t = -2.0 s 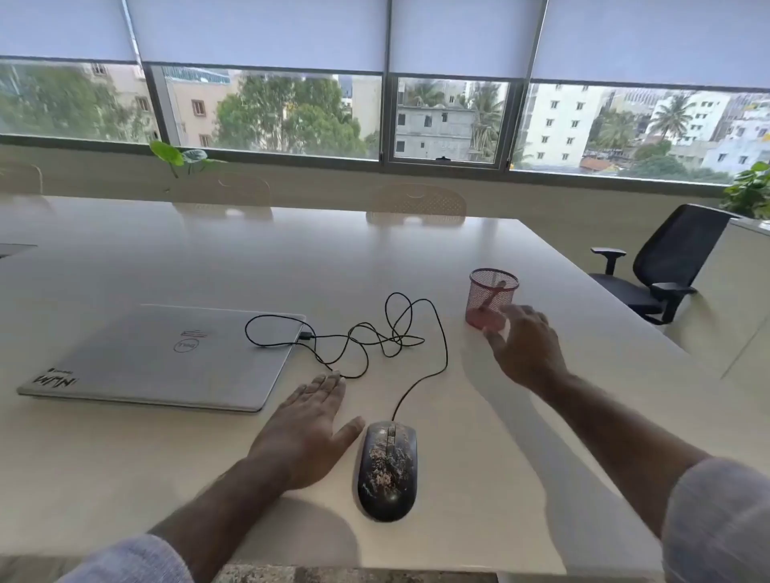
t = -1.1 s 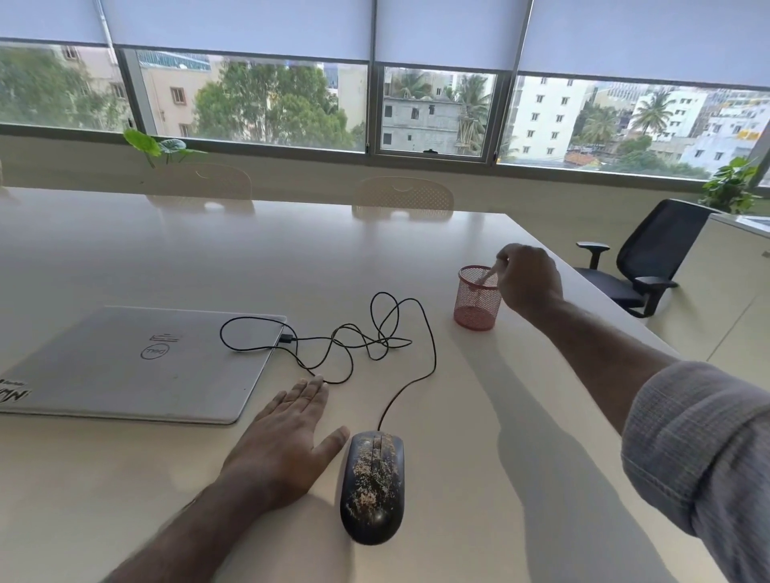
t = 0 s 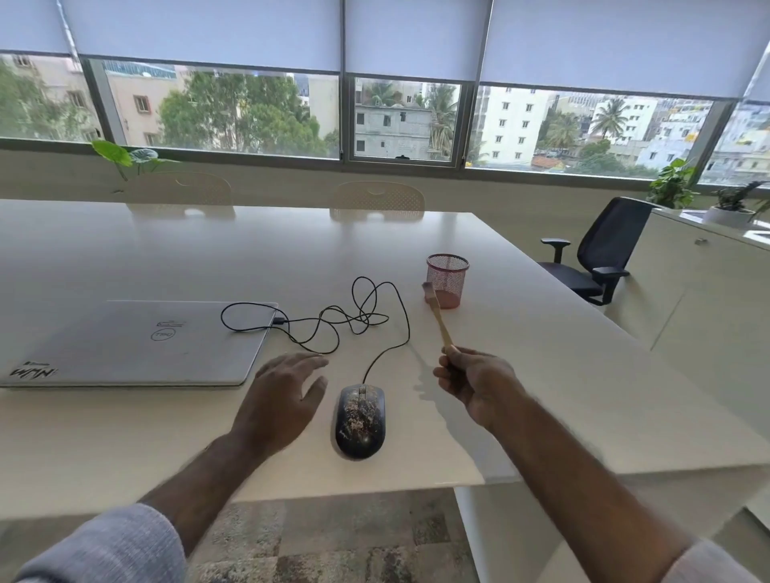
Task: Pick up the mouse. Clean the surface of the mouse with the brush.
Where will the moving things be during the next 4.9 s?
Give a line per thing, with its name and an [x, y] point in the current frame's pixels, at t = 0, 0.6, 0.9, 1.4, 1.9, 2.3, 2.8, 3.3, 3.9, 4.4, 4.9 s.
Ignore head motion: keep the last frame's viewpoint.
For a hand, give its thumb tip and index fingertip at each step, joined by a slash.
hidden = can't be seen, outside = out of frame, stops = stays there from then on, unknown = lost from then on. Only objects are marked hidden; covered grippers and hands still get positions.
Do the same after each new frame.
small wooden-handled brush: [442, 326] [402, 357] [391, 366] [398, 376] [394, 445] [405, 491] [441, 555] [416, 577] [402, 582] outside outside
black wired computer mouse: [360, 421] [360, 421] [359, 420] [363, 440] [358, 527] outside outside outside stops
left hand: [325, 376]/[325, 358] [362, 469]/[345, 374] [365, 475]/[345, 378] [380, 509]/[344, 393] outside/[346, 458] outside/[327, 530] outside outside outside stops
right hand: [444, 354]/[438, 353] [414, 391]/[407, 395] [405, 395]/[399, 400] [414, 410]/[405, 415] [419, 482]/[411, 486] [453, 532]/[432, 505] [476, 526]/[467, 528] [438, 527]/[440, 537] [421, 533]/[422, 549] [420, 538]/[425, 554] [415, 549]/[420, 566]

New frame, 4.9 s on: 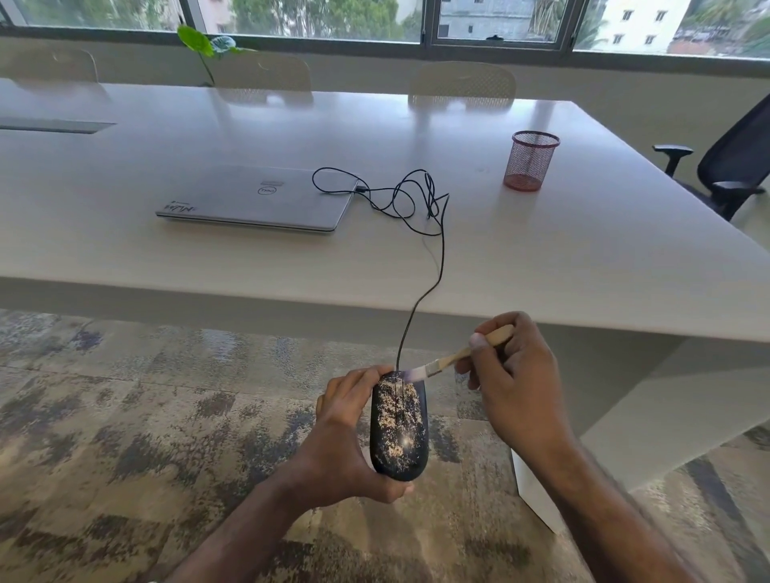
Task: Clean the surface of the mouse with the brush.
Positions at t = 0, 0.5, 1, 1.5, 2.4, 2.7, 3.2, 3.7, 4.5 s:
small wooden-handled brush: [461, 353] [470, 350] [459, 357] [467, 350] [461, 361] [455, 360] [460, 353] [462, 364] [477, 370]
right hand: [476, 332]/[480, 338] [484, 330]/[487, 335] [472, 336]/[477, 341] [480, 332]/[484, 335] [477, 339]/[477, 344] [469, 340]/[468, 345] [480, 336]/[477, 341] [477, 347]/[476, 353] [498, 348]/[496, 354]

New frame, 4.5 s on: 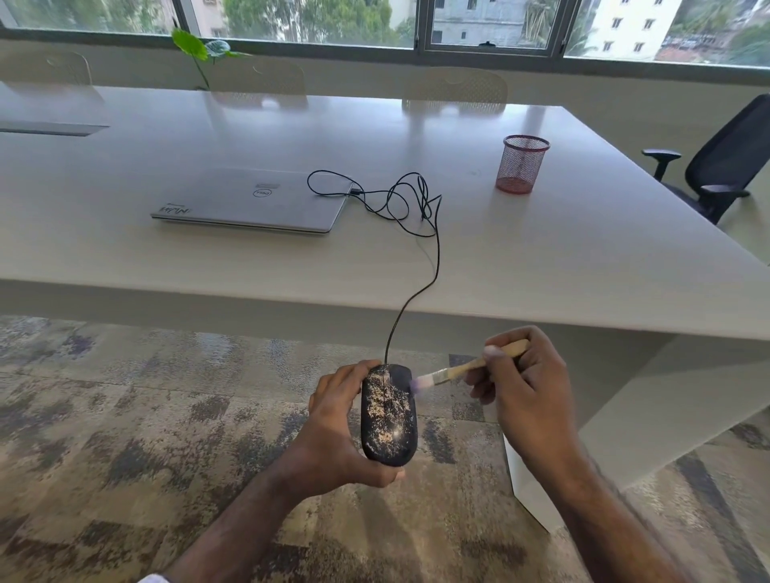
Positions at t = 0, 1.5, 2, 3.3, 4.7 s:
small wooden-handled brush: [469, 367] [450, 381] [463, 374] [462, 389] [416, 414]
right hand: [489, 346]/[487, 351] [469, 360]/[468, 366] [479, 356]/[478, 359] [473, 369]/[474, 373] [424, 400]/[426, 404]

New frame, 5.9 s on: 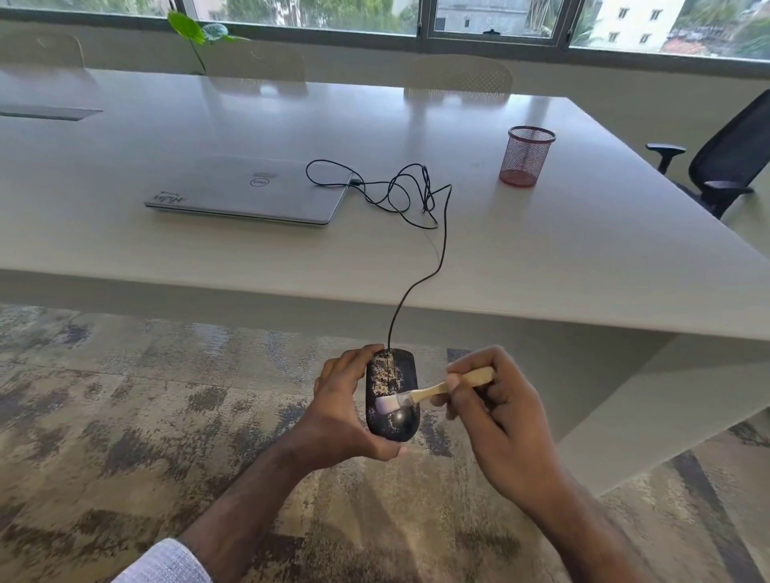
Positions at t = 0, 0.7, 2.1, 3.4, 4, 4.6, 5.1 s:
small wooden-handled brush: [434, 389] [432, 382] [422, 389] [432, 379] [435, 382] [434, 386] [421, 401]
right hand: [453, 381]/[450, 381] [446, 375]/[444, 378] [436, 380]/[436, 384] [444, 368]/[444, 374] [449, 375]/[446, 376] [451, 381]/[447, 382] [436, 388]/[436, 392]

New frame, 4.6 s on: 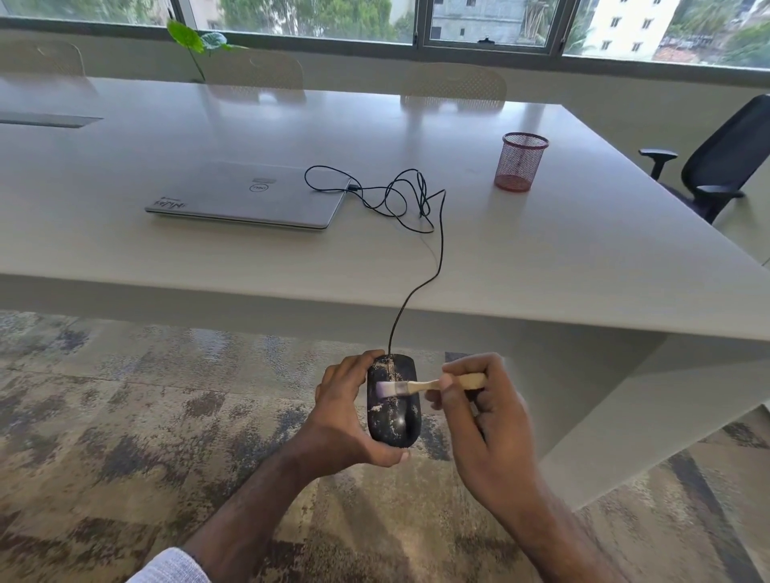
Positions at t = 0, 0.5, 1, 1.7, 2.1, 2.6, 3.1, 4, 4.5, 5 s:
small wooden-handled brush: [431, 385] [419, 399] [437, 382] [448, 384] [448, 385] [461, 379] [467, 350] [456, 354] [460, 360] [454, 372]
left hand: [404, 460]/[391, 354] [404, 460]/[389, 353] [403, 460]/[387, 354] [397, 465]/[387, 357] [397, 466]/[387, 357] [398, 468]/[384, 359] [397, 475]/[388, 361] [397, 479]/[390, 365] [397, 473]/[391, 364] [399, 471]/[388, 360]
right hand: [447, 380]/[443, 380] [433, 387]/[433, 391] [454, 378]/[450, 377] [466, 366]/[461, 370] [468, 367]/[464, 371] [481, 364]/[478, 366] [479, 353]/[474, 348] [471, 347]/[464, 354] [475, 349]/[470, 357] [469, 359]/[465, 368]

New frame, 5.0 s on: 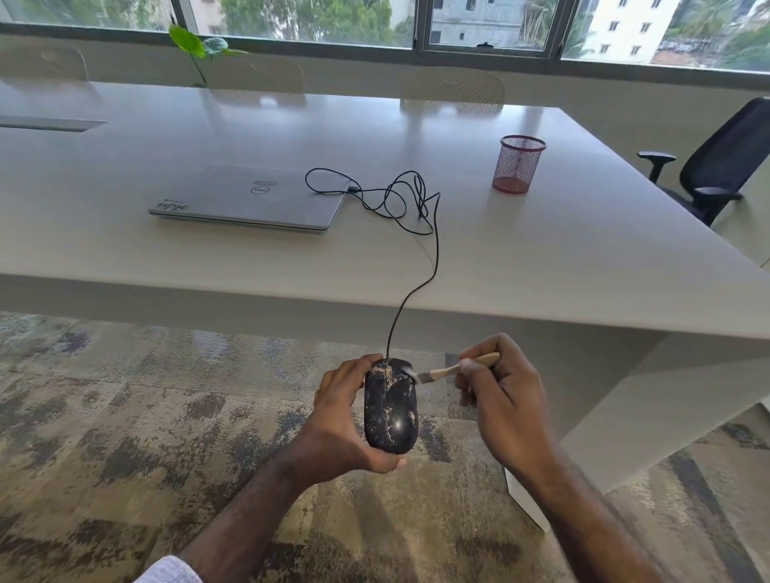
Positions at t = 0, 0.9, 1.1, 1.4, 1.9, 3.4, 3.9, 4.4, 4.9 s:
small wooden-handled brush: [452, 369] [447, 368] [450, 353] [448, 367] [451, 357] [452, 384] [456, 357] [452, 358] [456, 365]

